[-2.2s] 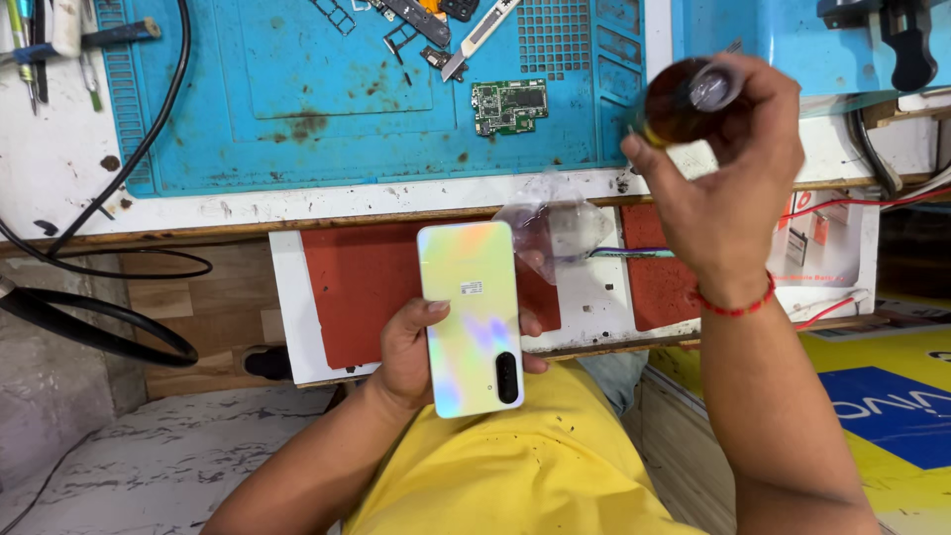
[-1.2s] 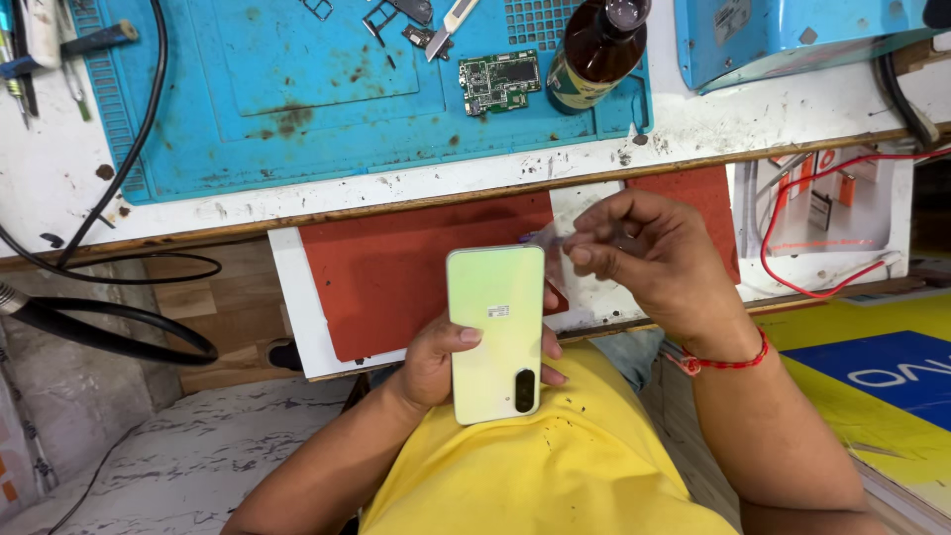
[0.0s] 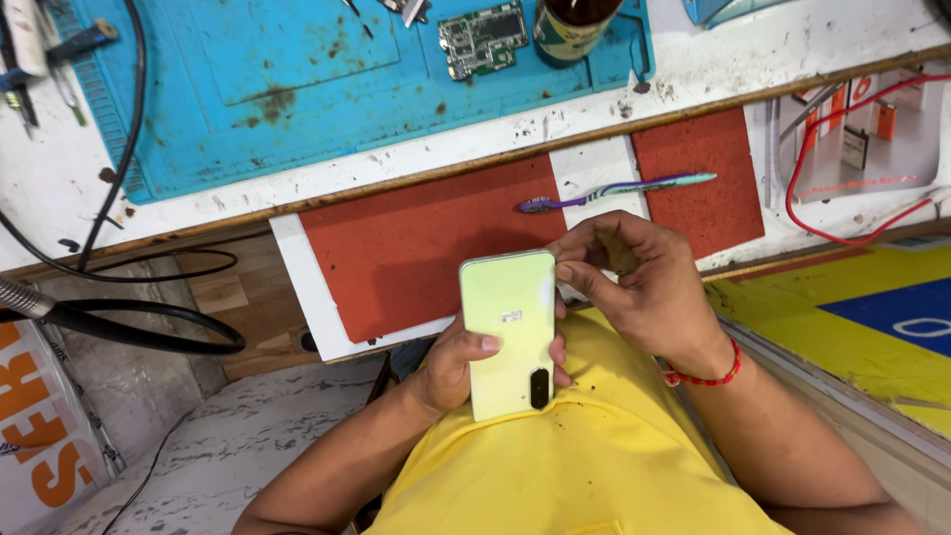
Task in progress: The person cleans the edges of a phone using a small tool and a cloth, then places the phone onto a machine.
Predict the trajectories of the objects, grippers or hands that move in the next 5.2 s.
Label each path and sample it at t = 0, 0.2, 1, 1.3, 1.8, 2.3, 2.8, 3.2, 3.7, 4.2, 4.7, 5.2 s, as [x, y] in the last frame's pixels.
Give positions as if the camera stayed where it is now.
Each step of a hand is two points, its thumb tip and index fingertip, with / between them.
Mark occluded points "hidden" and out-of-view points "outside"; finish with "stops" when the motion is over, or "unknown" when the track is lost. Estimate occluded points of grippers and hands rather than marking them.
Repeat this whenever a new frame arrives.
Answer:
thin clear plastic sheet: [585, 259] [589, 265] [598, 277] [602, 273] [604, 275] [598, 283] [596, 298] stops
left hand: [494, 340]/[551, 287] [501, 343]/[555, 289] [501, 339]/[554, 284] [505, 340]/[555, 282] [504, 334]/[551, 274] [503, 341]/[550, 284] [502, 339]/[556, 294] [505, 337]/[556, 286] [513, 333]/[555, 280] [504, 331]/[552, 291] stops
right hand: [565, 270]/[566, 249] [571, 276]/[570, 253] [577, 282]/[578, 260] [575, 280]/[574, 258] [572, 277]/[571, 256] [572, 284]/[576, 267] [574, 296]/[578, 275] [572, 292]/[574, 273] [574, 297]/[575, 278] stops

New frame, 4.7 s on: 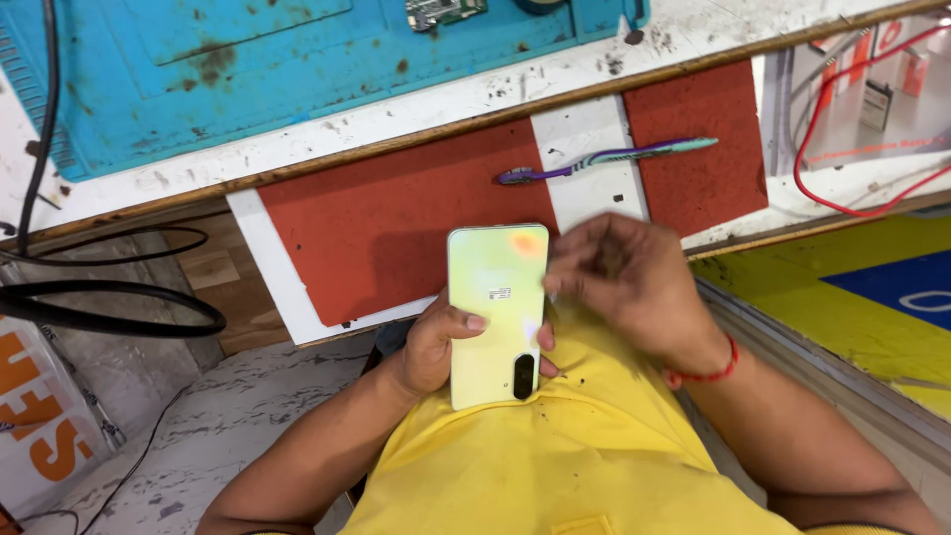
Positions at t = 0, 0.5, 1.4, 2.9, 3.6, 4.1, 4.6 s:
iridescent pale green smartphone: [496, 315] [495, 317] [504, 326] [503, 323] [514, 327] stops
thin clear plastic sheet: [581, 276] [580, 280] [607, 258] [630, 234] [630, 235] [630, 248] [614, 221]
left hand: [478, 324]/[533, 270] [475, 326]/[530, 272] [486, 341]/[536, 282] [486, 343]/[559, 279] [475, 335]/[558, 277] [484, 333]/[567, 288] [465, 311]/[565, 288]
right hand: [556, 282]/[563, 256] [555, 287]/[559, 263] [586, 249]/[594, 233] [607, 234]/[607, 216] [596, 231]/[613, 219] [591, 231]/[606, 227] [582, 237]/[579, 226]

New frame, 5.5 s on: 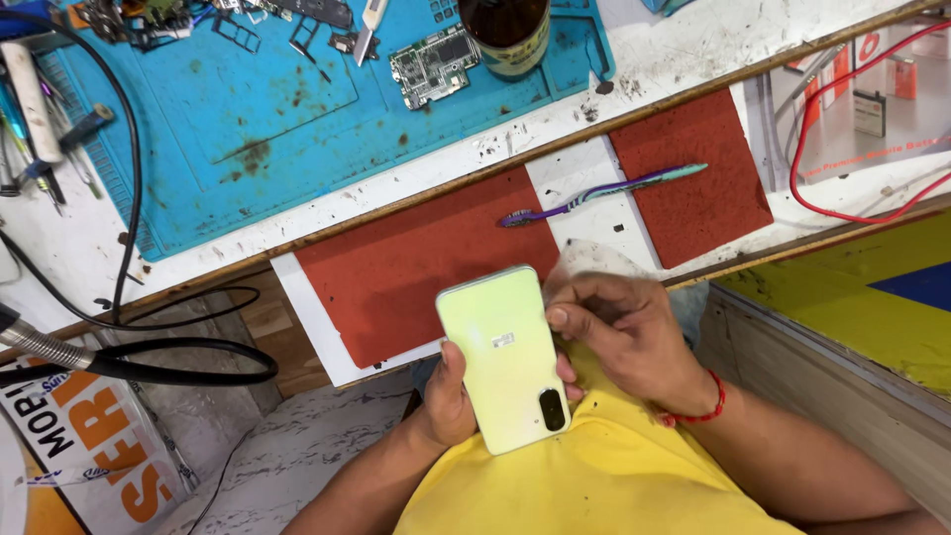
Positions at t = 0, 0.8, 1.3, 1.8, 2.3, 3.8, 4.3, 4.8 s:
iridescent pale green smartphone: [504, 360] [507, 357] [507, 357] [508, 358] [515, 367] [487, 369] [455, 373] [473, 388]
thin clear plastic sheet: [590, 278] [591, 280] [595, 285] [595, 278] [600, 252] [614, 310] [579, 330] [579, 350]
left hand: [439, 342]/[546, 323] [445, 341]/[549, 324] [452, 343]/[548, 325] [454, 346]/[548, 326] [468, 356]/[553, 333] [368, 400]/[432, 302] [374, 311]/[430, 283] [398, 327]/[459, 302]
right hand: [551, 310]/[545, 322] [560, 317]/[552, 316] [556, 324]/[553, 335] [555, 317]/[553, 332] [560, 287]/[554, 280] [595, 330]/[596, 319] [563, 360]/[560, 356] [559, 370]/[559, 369]

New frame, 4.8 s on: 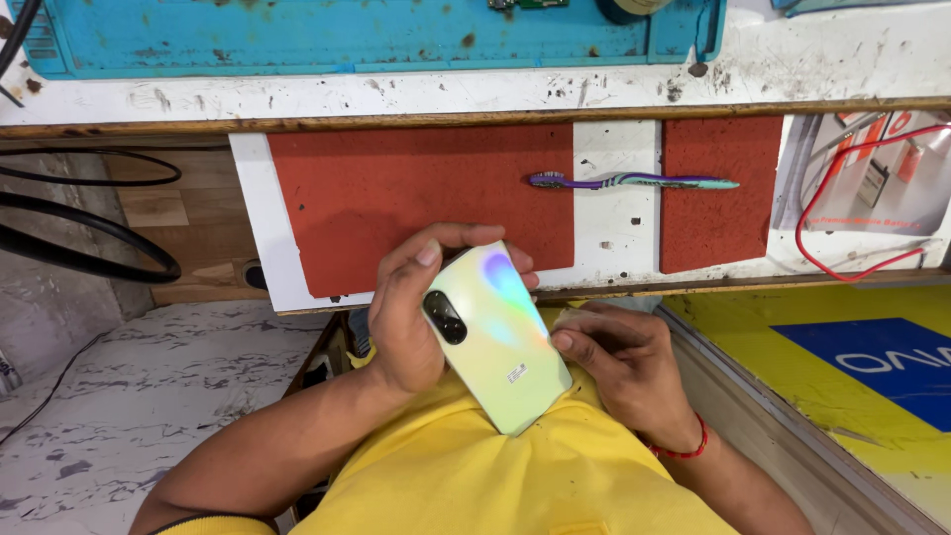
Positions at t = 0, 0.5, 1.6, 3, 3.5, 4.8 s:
iridescent pale green smartphone: [496, 336] [505, 346] [507, 340] [513, 351] [523, 345] [468, 151]
thin clear plastic sheet: [584, 324] [585, 334] [587, 326] [585, 334] [586, 305] [605, 132]
left hand: [428, 244]/[499, 237] [435, 264]/[502, 253] [431, 266]/[493, 247] [444, 282]/[504, 263] [448, 282]/[514, 255] [372, 92]/[512, 86]
right hand: [559, 339]/[555, 338] [566, 356]/[560, 346] [565, 344]/[564, 351] [563, 356]/[559, 352] [582, 334]/[577, 325] [556, 165]/[546, 166]

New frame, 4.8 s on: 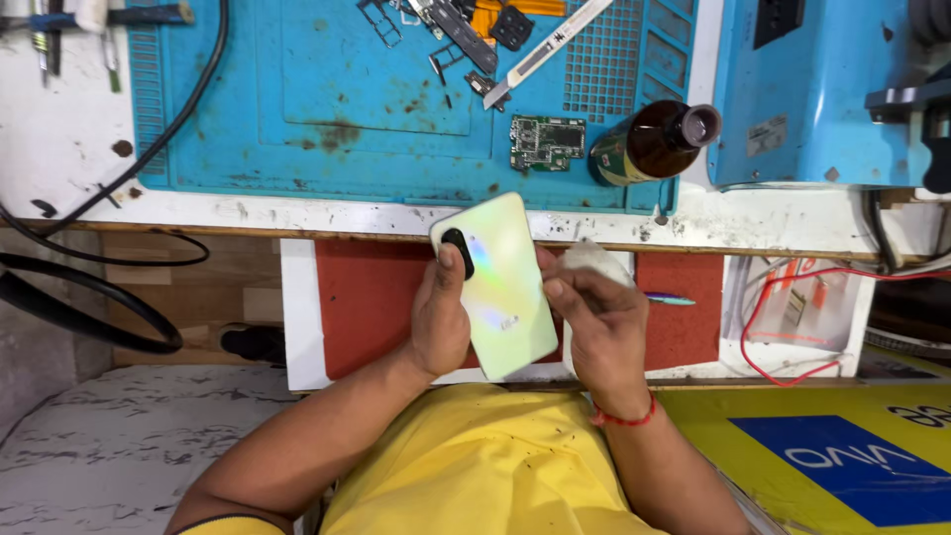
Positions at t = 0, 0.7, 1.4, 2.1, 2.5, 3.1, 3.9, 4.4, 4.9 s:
iridescent pale green smartphone: [496, 285] [511, 286] [539, 309] [537, 294] [481, 203] [468, 174] [546, 168] [538, 179] [541, 181]
brown bottle with label: [651, 144] [651, 144] [651, 144] [651, 144] [651, 144] outside outside stops
thin clear plastic sheet: [590, 272] [612, 288] [618, 286] [619, 276] [587, 167] [570, 139] [642, 155] [633, 160] [633, 161]
left hand: [440, 247]/[528, 239] [447, 227]/[521, 181] [485, 255]/[542, 200] [477, 246]/[538, 182] [390, 141]/[464, 72] [382, 94]/[459, 44] [488, 87]/[557, 68] [461, 92]/[540, 70] [463, 101]/[538, 81]
right hand: [553, 291]/[545, 290] [572, 304]/[570, 307] [580, 303]/[574, 307] [582, 285]/[583, 268] [624, 192]/[742, 122] [580, 31]/outside [600, 181]/[596, 180] [592, 179]/[580, 184] [591, 180]/[579, 183]

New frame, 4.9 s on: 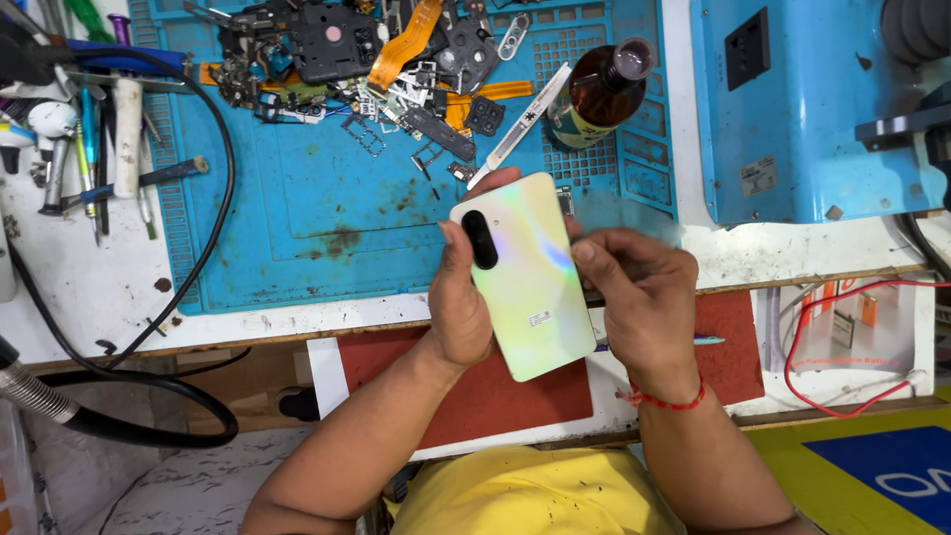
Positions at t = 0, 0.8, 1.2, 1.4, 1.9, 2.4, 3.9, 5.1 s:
iridescent pale green smartphone: [526, 276] [527, 262] [538, 265] [545, 262] [552, 276] [544, 274] [540, 277] [550, 276]
thin clear plastic sheet: [621, 230] [623, 210] [629, 244] [636, 240] [641, 252] [640, 243] [639, 237] [646, 207]
left hand: [438, 225]/[513, 176] [445, 223]/[517, 167] [462, 204]/[538, 162] [475, 201]/[550, 157] [491, 196]/[591, 209] [476, 200]/[580, 222] [472, 210]/[577, 226] [484, 214]/[588, 237]
right hand: [582, 254]/[572, 255] [580, 232]/[571, 229] [593, 259]/[589, 253] [596, 252]/[592, 248] [611, 272]/[610, 271] [606, 264]/[598, 272] [601, 254]/[594, 260] [613, 223]/[600, 226]

